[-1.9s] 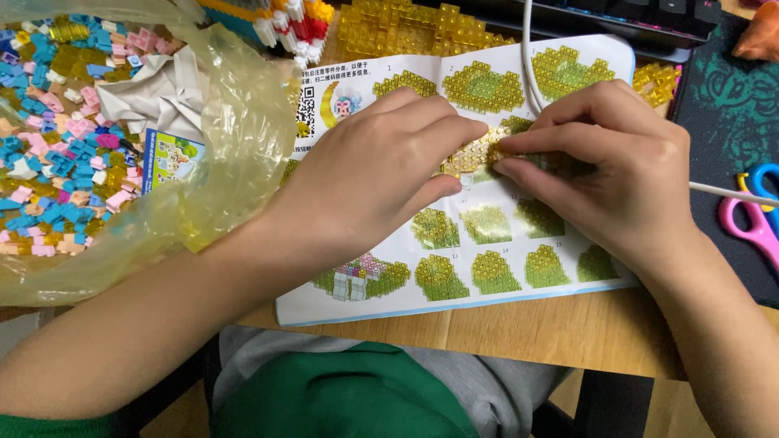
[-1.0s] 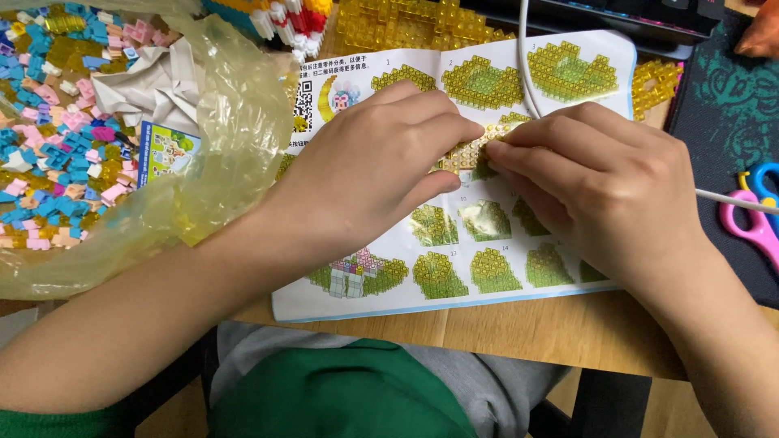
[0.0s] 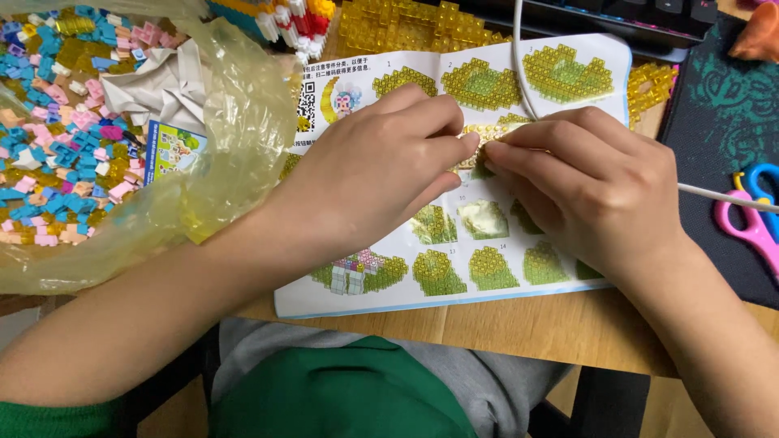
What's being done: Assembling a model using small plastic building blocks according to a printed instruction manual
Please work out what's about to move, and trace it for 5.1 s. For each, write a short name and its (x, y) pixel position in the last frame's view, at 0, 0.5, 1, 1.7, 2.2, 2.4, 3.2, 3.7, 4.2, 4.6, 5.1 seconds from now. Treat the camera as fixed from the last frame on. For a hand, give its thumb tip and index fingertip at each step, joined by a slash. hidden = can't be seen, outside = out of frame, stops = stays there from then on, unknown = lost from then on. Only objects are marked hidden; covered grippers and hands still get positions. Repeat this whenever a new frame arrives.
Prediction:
left hand: (453, 181)/(457, 154) (457, 181)/(474, 138) (458, 181)/(471, 147) (457, 179)/(467, 154) (458, 176)/(468, 153) (457, 178)/(468, 154) (458, 177)/(472, 149) (471, 175)/(482, 123) (472, 179)/(474, 134) (468, 171)/(482, 113) (474, 182)/(493, 128)
right hand: (499, 154)/(491, 149) (494, 157)/(508, 117) (495, 152)/(495, 145) (497, 150)/(492, 145) (493, 152)/(497, 147) (495, 150)/(498, 147) (499, 151)/(495, 145) (495, 158)/(501, 129) (495, 164)/(504, 153) (500, 154)/(511, 146) (494, 167)/(518, 157)

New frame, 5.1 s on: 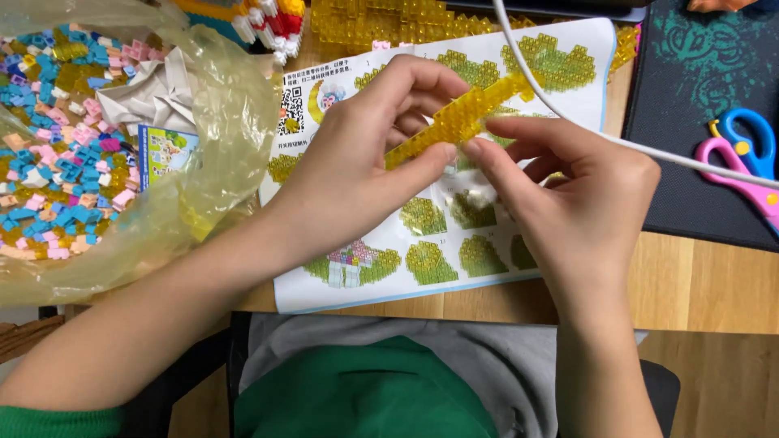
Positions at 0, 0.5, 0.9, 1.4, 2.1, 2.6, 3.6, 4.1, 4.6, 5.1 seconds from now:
long translucent yellow block assembly: (463, 117) (475, 121) (471, 122) (472, 123) (468, 120) (477, 175) (468, 183) (462, 173) (451, 175) (446, 175)
left hand: (451, 151)/(462, 96) (461, 153)/(474, 98) (458, 150)/(463, 99) (459, 149)/(465, 100) (453, 148)/(467, 92) (453, 178)/(481, 144) (427, 227)/(446, 194) (443, 215)/(446, 191) (445, 207)/(430, 200) (441, 211)/(428, 200)
right hand: (471, 139)/(493, 127) (486, 151)/(491, 133) (480, 150)/(481, 137) (478, 148)/(482, 137) (518, 144)/(488, 154) (533, 180)/(523, 160) (485, 216)/(477, 180) (462, 194)/(470, 189) (460, 193)/(463, 147) (460, 185)/(450, 142)

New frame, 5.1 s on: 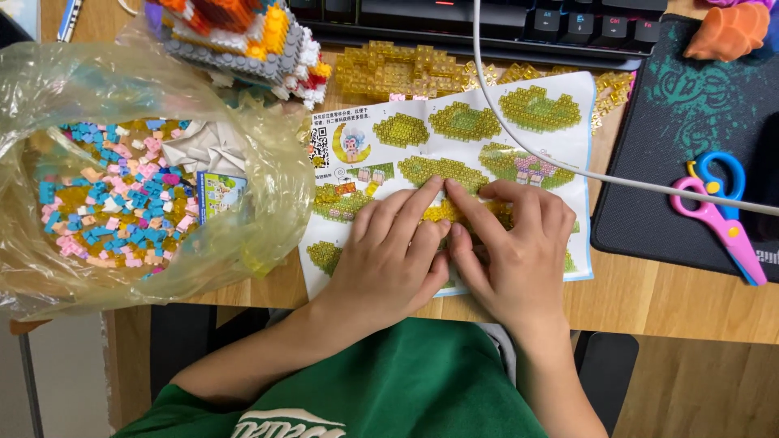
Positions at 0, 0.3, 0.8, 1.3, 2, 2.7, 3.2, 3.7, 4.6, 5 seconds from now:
long translucent yellow block assembly: (448, 212) (450, 211) (445, 212) (445, 210) (446, 209) (453, 206) (455, 206) (455, 213) (460, 223) (460, 227)
left hand: (442, 242)/(431, 233) (441, 241)/(428, 231) (436, 234)/(427, 233) (434, 233)/(432, 230) (436, 229)/(430, 227) (434, 229)/(435, 221) (435, 226)/(433, 214) (431, 238)/(418, 217) (433, 251)/(411, 228) (433, 254)/(408, 232)
right hand: (459, 220)/(452, 184) (460, 222)/(460, 186) (458, 221)/(452, 188) (457, 220)/(447, 177) (458, 218)/(453, 179) (460, 215)/(468, 183) (464, 215)/(474, 182) (462, 226)/(525, 170) (486, 231)/(552, 179) (485, 234)/(555, 179)

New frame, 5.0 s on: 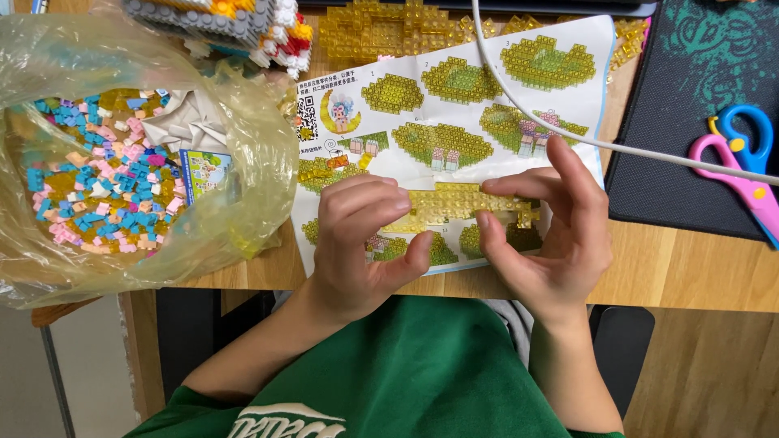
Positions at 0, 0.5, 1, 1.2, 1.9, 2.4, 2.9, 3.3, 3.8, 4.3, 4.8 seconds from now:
long translucent yellow block assembly: (458, 202) (458, 198) (451, 183) (435, 184) stops
left hand: (430, 231)/(400, 208) (427, 223)/(411, 212) (411, 241)/(408, 234) (281, 338)/(266, 343) (51, 238)/(46, 232) (89, 209)/(78, 193) (124, 189)/(126, 179) (120, 187)/(119, 191) (129, 199)/(113, 203) (162, 178)/(162, 169) (145, 189)/(156, 182)
right hand: (484, 208)/(558, 143) (484, 205)/(553, 153) (479, 189)/(501, 139) (485, 194)/(509, 146) (342, 244)/(342, 237) (153, 232)/(130, 216) (192, 222)/(151, 187) (184, 223)/(163, 191) (192, 197)/(170, 187) (205, 218)/(183, 188) (203, 214)/(184, 187)

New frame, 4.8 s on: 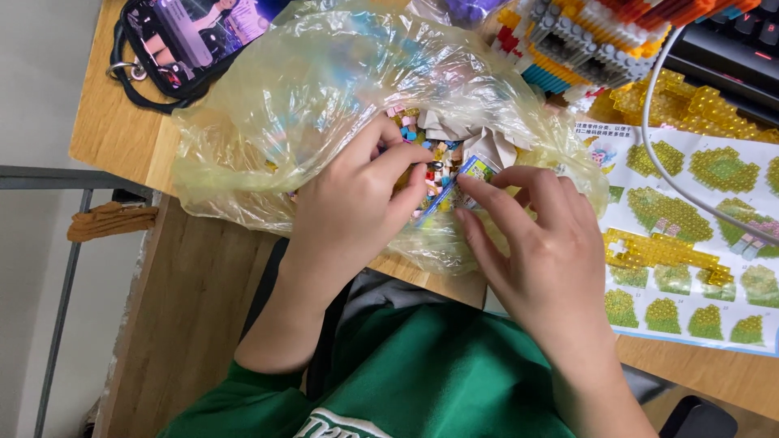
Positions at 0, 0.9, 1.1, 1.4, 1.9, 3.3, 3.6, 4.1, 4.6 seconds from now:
tiny translucent yellow brick: hidden hidden (449, 173) (473, 206) (566, 264) (610, 222) (623, 196) (637, 199) (639, 201)
tiny peach brick: hidden (443, 147) (451, 167) (483, 199) hidden (635, 268) (642, 281) (650, 287) (651, 281)
left hand: (416, 167)/(423, 163) (430, 151)/(430, 147) (432, 173)/(445, 172) (464, 201)/(485, 213) (568, 287)/(564, 255) (609, 224)/(614, 214) (609, 203)/(609, 206) (629, 198)/(635, 199) (626, 190)/(644, 197)
right hand: (466, 209)/(465, 179) (527, 231)/(533, 218) (656, 194)/(648, 190) (617, 192)/(635, 180) (568, 269)/(580, 251) (615, 264)/(627, 256) (613, 275)/(627, 272) (626, 281)/(625, 272) (631, 276)/(625, 260)

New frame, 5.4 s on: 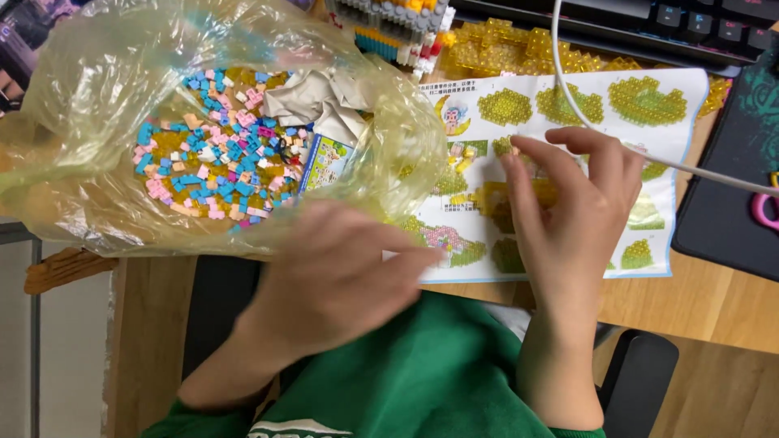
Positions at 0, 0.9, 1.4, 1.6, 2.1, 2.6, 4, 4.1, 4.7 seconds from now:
tiny translucent yellow brick: hidden (444, 166) (488, 197) (487, 204) (444, 167) (442, 167) (429, 204) stops
tiny peach brick: (515, 151) (498, 160) (489, 165) stops
left hand: (420, 260)/(431, 254) (435, 176)/(433, 161) (471, 200)/(476, 188) (473, 200)/(473, 193) (438, 179)/(432, 159) (431, 174)/(434, 162) (431, 211)/(432, 196) (433, 212)/(432, 197) (393, 199)/(380, 176)
right hand: (511, 154)/(514, 141) (463, 168)/(465, 150) (495, 197)/(495, 183) (491, 200)/(495, 191) (465, 175)/(469, 150) (447, 169)/(453, 157) (478, 215)/(485, 193) (471, 209)/(476, 190) (474, 211)/(477, 198)

